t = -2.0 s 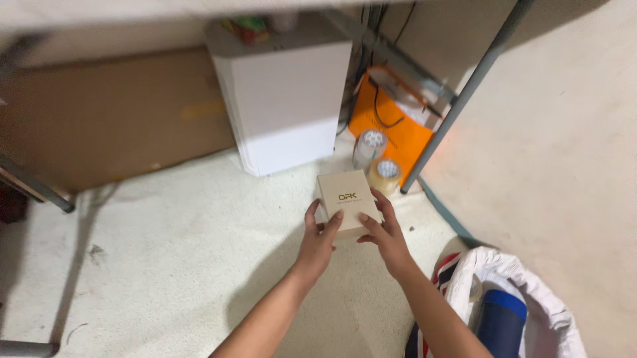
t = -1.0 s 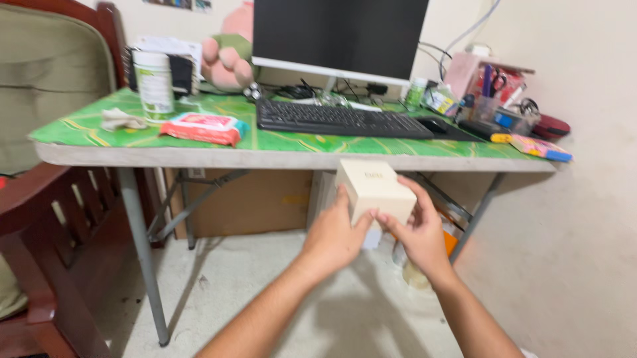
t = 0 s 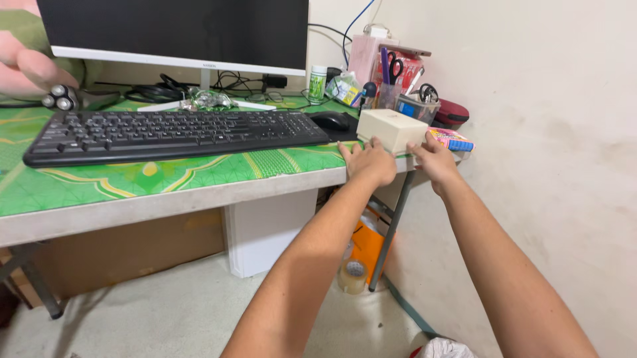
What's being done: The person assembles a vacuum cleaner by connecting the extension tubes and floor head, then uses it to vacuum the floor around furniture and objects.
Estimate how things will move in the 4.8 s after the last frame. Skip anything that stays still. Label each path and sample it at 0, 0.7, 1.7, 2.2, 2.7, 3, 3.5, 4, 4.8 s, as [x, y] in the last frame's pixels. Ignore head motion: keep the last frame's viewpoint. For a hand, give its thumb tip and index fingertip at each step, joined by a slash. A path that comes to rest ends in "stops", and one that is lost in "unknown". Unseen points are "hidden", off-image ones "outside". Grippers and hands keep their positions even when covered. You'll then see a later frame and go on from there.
left hand: [391, 154]/[374, 137] [394, 158]/[379, 137] [369, 178]/[377, 166] [355, 188]/[367, 185] [352, 284]/[355, 263] [341, 351]/[342, 325] outside/[337, 338] outside/[306, 355] outside
right hand: [409, 144]/[425, 131] [389, 156]/[423, 126] [392, 163]/[388, 173] [386, 171]/[377, 179] [362, 274]/[354, 266] [353, 352]/[348, 339] outside outside outside

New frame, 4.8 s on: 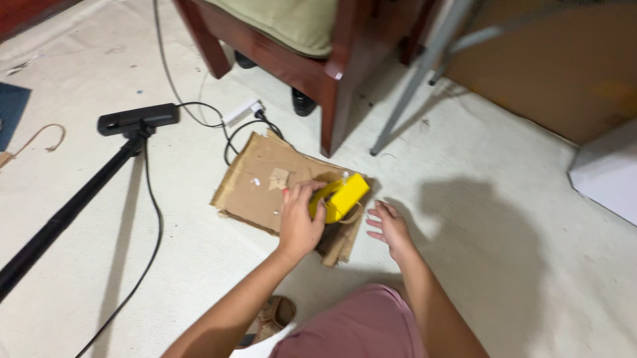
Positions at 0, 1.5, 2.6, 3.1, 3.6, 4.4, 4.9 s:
yellow carton: [341, 197] [334, 202] [315, 187] [300, 177] [296, 178] [298, 179] [284, 171]
black paper bag: [340, 214] [321, 226] [315, 211] [310, 212] [308, 212] [308, 213] [302, 210]
flattened brown cardboard: [289, 197] [289, 197] [289, 197] [289, 197] [290, 196] [293, 201] [299, 206]
left hand: [320, 203]/[320, 185] [291, 211]/[274, 202] [301, 214]/[291, 196] [293, 208]/[279, 192] [288, 210]/[278, 197] [290, 212]/[279, 196] [283, 207]/[274, 204]
right hand: [378, 204]/[375, 202] [342, 182]/[340, 194] [334, 173]/[337, 184] [366, 220]/[364, 220] [349, 230]/[348, 230] [344, 238]/[347, 248] [341, 246]/[338, 244]

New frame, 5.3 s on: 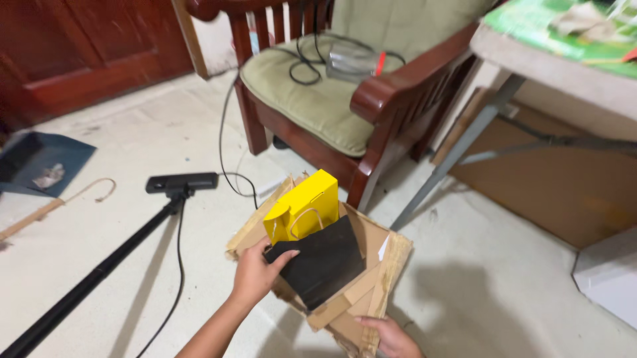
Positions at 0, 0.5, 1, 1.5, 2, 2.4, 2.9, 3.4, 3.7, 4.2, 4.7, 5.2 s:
yellow carton: [303, 207] [207, 119] [287, 15] [358, 12] [369, 15] [381, 32] [399, 68] [406, 60] [406, 60] hidden hidden hidden
black paper bag: [320, 262] [243, 204] [289, 88] [345, 68] [353, 63] [347, 64] [341, 74] [337, 97] stops
flattened brown cardboard: [323, 266] [272, 225] [292, 135] [322, 91] [318, 82] [317, 116] stops
black vacuum wand with floor head: [98, 273] [98, 273] [98, 273] [98, 273] [98, 273] [98, 273] [98, 273] [98, 273] [98, 273] [98, 273] [98, 273] outside
left hand: [295, 253]/[284, 243] [222, 188]/[192, 164] [272, 75]/[250, 52] [329, 73]/[309, 49] [339, 86]/[324, 52] [344, 89]/[312, 60] [345, 105]/[327, 66] [338, 123]/[315, 80] [298, 157]/[294, 146] [223, 257]/[219, 246] [156, 275]/[124, 257] [153, 280]/[133, 272]
right hand: [360, 318]/[354, 307] [312, 255]/[306, 250] [316, 172]/[310, 171] [361, 129]/[355, 132] [362, 135]/[359, 140] [350, 145]/[343, 149] [359, 143]/[351, 144] [356, 145]/[348, 145] [315, 163]/[302, 164] [240, 237]/[228, 247] [263, 228]/[249, 236] [279, 225]/[266, 228]

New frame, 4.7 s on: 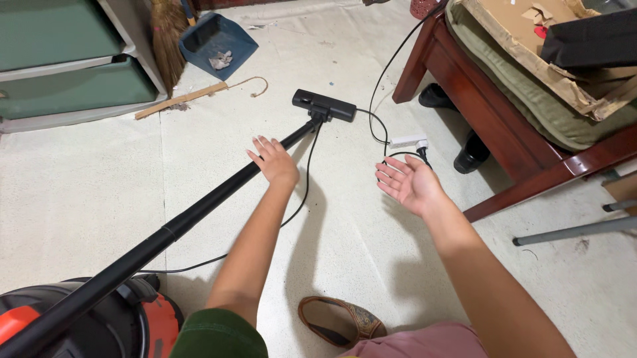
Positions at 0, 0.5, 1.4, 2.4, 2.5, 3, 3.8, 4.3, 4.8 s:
black vacuum wand with floor head: [171, 232] [172, 226] [271, 181] [436, 285] [468, 299] [508, 327] [409, 318] [305, 322] outside
left hand: [288, 165]/[270, 139] [281, 168]/[268, 156] [154, 190]/[166, 191] [458, 260]/[457, 256] [471, 266]/[462, 246] [284, 235]/[294, 236] [299, 239]/[302, 217] [148, 261]/[147, 253] [230, 355]/outside
right hand: [408, 156]/[386, 159] [422, 159]/[404, 158] [377, 198]/[369, 189] [462, 284]/[473, 262] [483, 287]/[494, 268] [493, 290]/[501, 275] [314, 295]/[291, 249] [203, 305]/[196, 271] [227, 307]/[233, 280]

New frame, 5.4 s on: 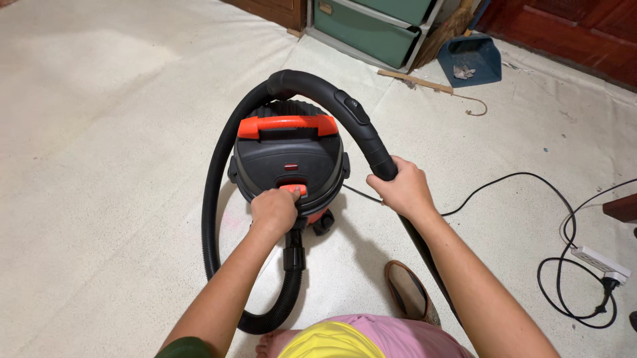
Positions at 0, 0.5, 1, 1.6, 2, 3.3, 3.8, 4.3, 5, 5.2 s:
black vacuum wand with floor head: [416, 237] [392, 223] [424, 229] [412, 233] [410, 239] [409, 247] [406, 241] [405, 234] [409, 237] [411, 237]
left hand: [291, 200]/[297, 196] [364, 177]/[334, 137] [301, 218]/[270, 182] [302, 209]/[295, 199] [289, 198]/[291, 196] [274, 216]/[276, 188] [261, 219]/[265, 212] [267, 224]/[280, 186] [277, 197]/[278, 194] [276, 198]/[278, 199]
right hand: [372, 181]/[380, 173] [354, 168]/[365, 156] [386, 173]/[393, 170] [358, 181]/[372, 163] [360, 189]/[373, 163] [369, 195]/[373, 171] [368, 191]/[371, 164] [369, 187]/[371, 162] [374, 191]/[376, 165] [376, 192]/[378, 166]

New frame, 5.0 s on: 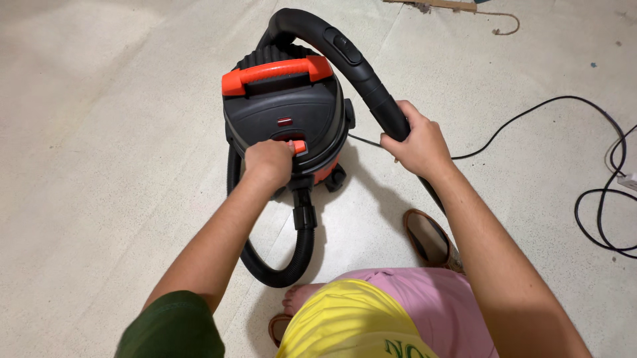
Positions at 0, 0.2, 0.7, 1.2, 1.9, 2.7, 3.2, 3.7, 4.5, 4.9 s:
black vacuum wand with floor head: [428, 187] [429, 187] [429, 191] [454, 196] [498, 236] [496, 248] [470, 283] [533, 356] [533, 353] outside
left hand: [285, 156]/[287, 154] [285, 158]/[287, 159] [290, 150]/[299, 126] [320, 8]/outside [271, 10]/outside [459, 221]/[465, 214] [537, 348]/[537, 326] outside/[511, 349] outside/[514, 347] outside
right hand: [387, 140]/[389, 112] [389, 141]/[391, 113] [389, 139]/[395, 116] [409, 137]/[411, 104] [430, 161]/[420, 116] [574, 341]/[519, 340] [549, 353]/outside outside outside outside

